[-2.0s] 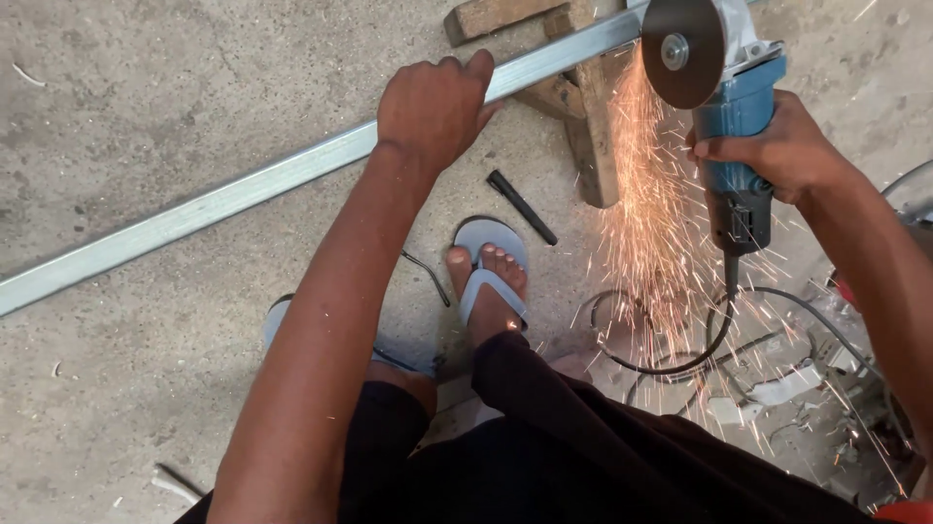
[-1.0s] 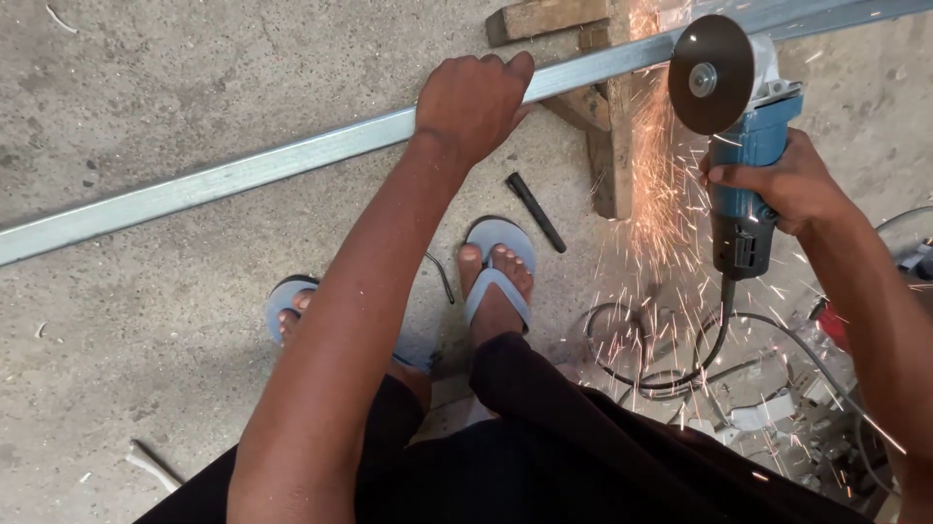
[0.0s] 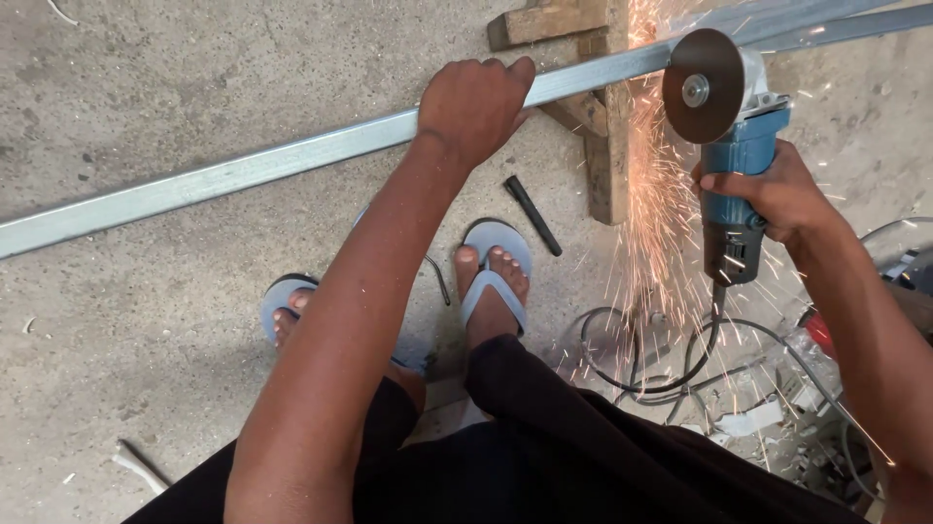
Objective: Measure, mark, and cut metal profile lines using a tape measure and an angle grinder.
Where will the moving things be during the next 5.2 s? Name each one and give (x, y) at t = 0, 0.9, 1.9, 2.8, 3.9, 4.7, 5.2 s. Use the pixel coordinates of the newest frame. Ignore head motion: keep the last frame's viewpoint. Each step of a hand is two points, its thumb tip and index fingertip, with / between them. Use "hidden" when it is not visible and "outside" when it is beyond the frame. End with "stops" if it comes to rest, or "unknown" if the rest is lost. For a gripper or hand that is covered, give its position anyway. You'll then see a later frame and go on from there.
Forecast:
blue angle grinder: (733, 153) (734, 155) (736, 151) (734, 147) (731, 141) (722, 146) (728, 134)
right hand: (708, 184)/(708, 164) (711, 182)/(711, 157) (710, 181)/(710, 159) (709, 177)/(708, 151) (706, 170)/(709, 143) (698, 176)/(698, 151) (701, 164)/(705, 139)

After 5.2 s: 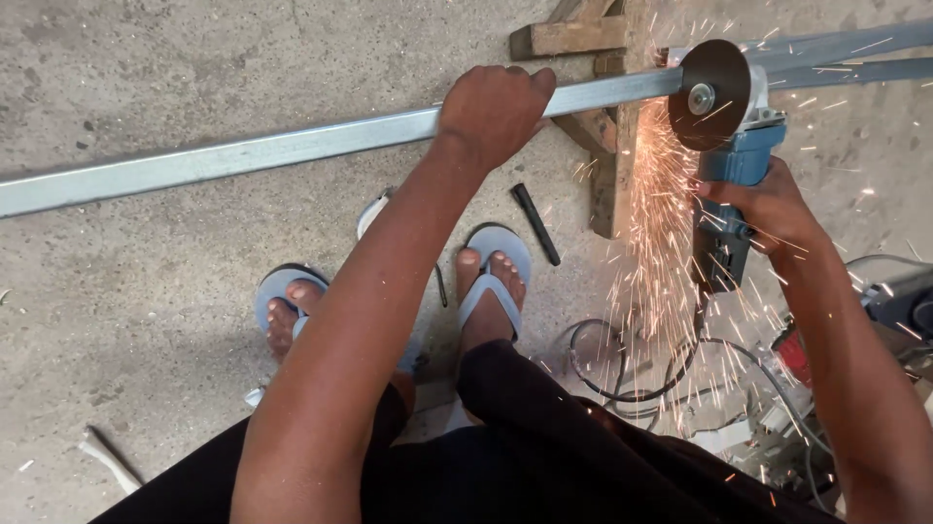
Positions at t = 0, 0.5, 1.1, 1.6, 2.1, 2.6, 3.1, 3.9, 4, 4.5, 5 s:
blue angle grinder: (732, 163) (728, 163) (727, 165) (730, 162) (724, 168) (723, 165) (718, 161) (791, 299) (779, 307) (749, 312) (719, 278)
short silver metal profile: (328, 140) (328, 141) (328, 140) (331, 142) (330, 138) (328, 140) (329, 142) (335, 159) stops
left hand: (541, 125)/(523, 91) (542, 126)/(523, 91) (543, 127)/(522, 92) (539, 130)/(521, 95) (540, 126)/(521, 93) (537, 128)/(519, 94) (537, 129)/(518, 97) (686, 361)/(653, 316) (684, 363)/(647, 340) (698, 391)/(659, 351) (665, 363)/(649, 312)
right hand: (705, 189)/(710, 166) (703, 189)/(706, 167) (702, 188)/(707, 174) (701, 190)/(707, 165) (696, 197)/(700, 171) (694, 195)/(698, 174) (692, 191)/(692, 170) (788, 316)/(764, 281) (784, 325)/(759, 286) (772, 338)/(745, 293) (680, 296)/(699, 291)

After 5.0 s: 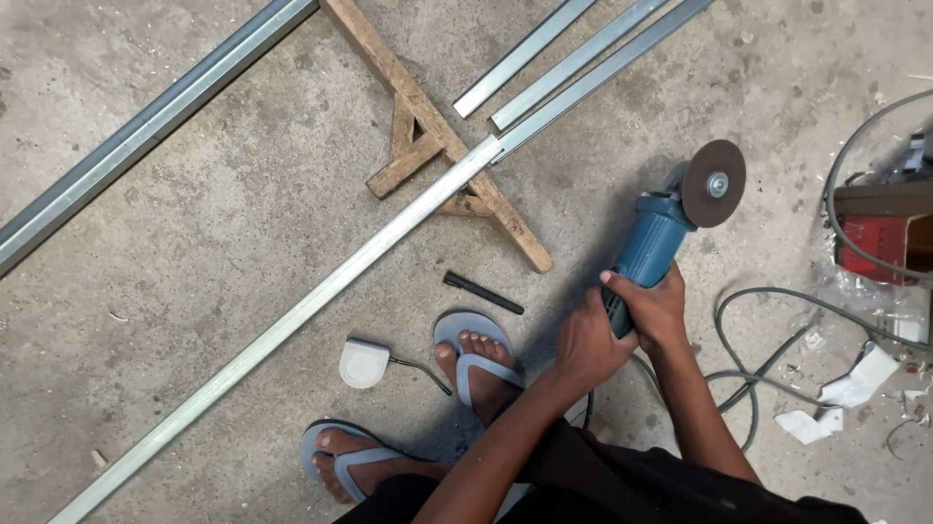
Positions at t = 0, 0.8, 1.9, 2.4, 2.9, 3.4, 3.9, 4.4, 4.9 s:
blue angle grinder: (659, 233) hidden hidden hidden (624, 352) stops
short silver metal profile: (284, 327) (245, 368) (136, 499) (135, 513) outside outside stops
white and blue tape measure: (363, 364) (363, 364) (363, 364) (363, 364) (363, 364) (358, 394) (430, 419) (393, 486) (464, 339)
left hand: (637, 342)/(604, 300) (253, 366)/(247, 353) (163, 506)/(156, 484) (209, 463)/(211, 458) (184, 506)/(177, 498) (345, 434)/(319, 404) (365, 471)/(364, 461) outside outside

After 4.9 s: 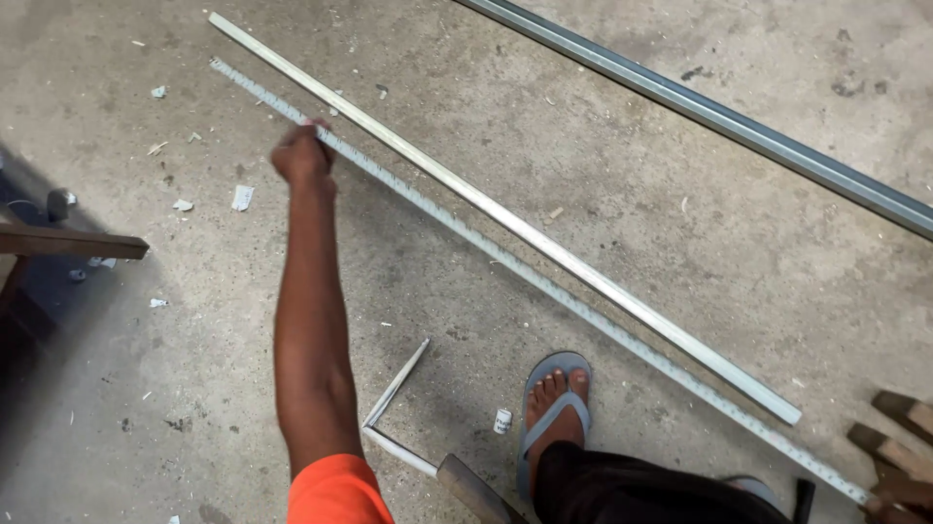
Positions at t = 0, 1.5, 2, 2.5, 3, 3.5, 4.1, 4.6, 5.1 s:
white and blue tape measure: (872, 504) (664, 343) (658, 337) (843, 435) outside (908, 507) (932, 520) outside outside
left hand: (311, 125)/(319, 121) (485, 241)/(466, 217) (532, 258)/(504, 224) (550, 248)/(508, 219) (547, 231)/(512, 201) (537, 230)/(506, 201) (515, 220)/(494, 202) (523, 259)/(523, 265) (591, 328)/(598, 331)
right hand: (883, 500)/(881, 503) (640, 315)/(637, 328) (635, 311)/(635, 327) (795, 396)/(789, 409) (902, 479)/(904, 482) (874, 465)/(878, 472) (863, 481)/(859, 488) (754, 521)/outside (746, 503)/(734, 482)

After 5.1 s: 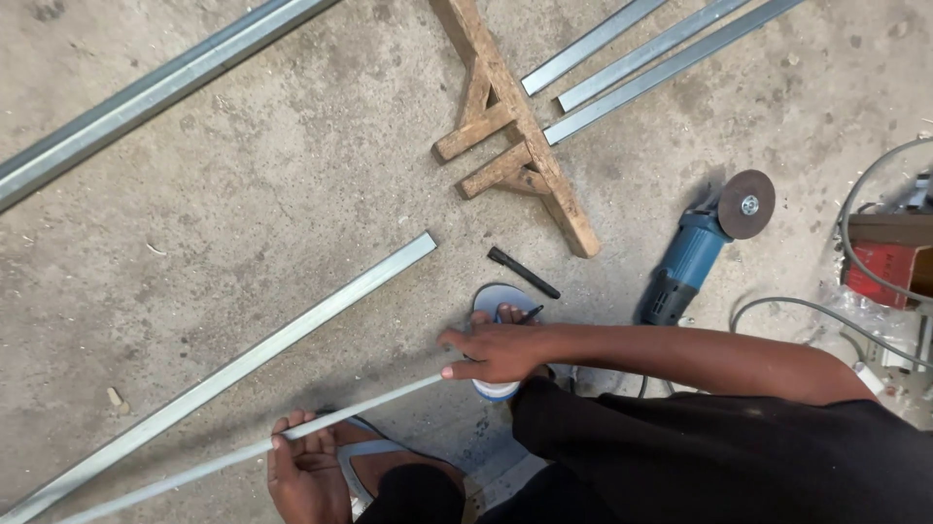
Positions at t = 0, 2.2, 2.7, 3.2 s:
white and blue tape measure: (496, 384) (475, 289) hidden hidden
bundle of galvanized metal profiles: (656, 49) (657, 41) (569, 145) (523, 161)
left hand: (274, 439)/(286, 420) (139, 228)/(141, 190) (429, 327)/(403, 308) (407, 357)/(386, 336)
right hand: (447, 374)/(444, 350) (584, 175)/(556, 88) unknown

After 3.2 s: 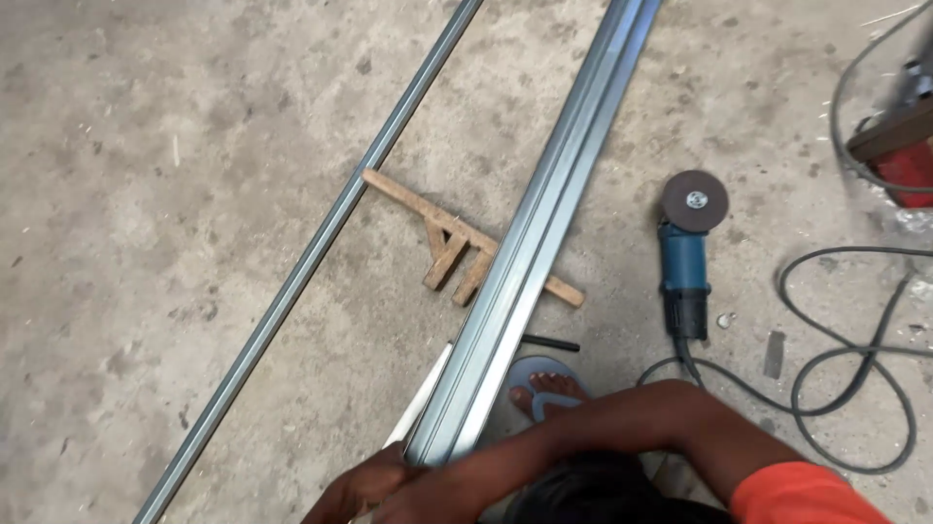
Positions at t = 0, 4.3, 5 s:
bundle of galvanized metal profiles: (525, 262) outside outside

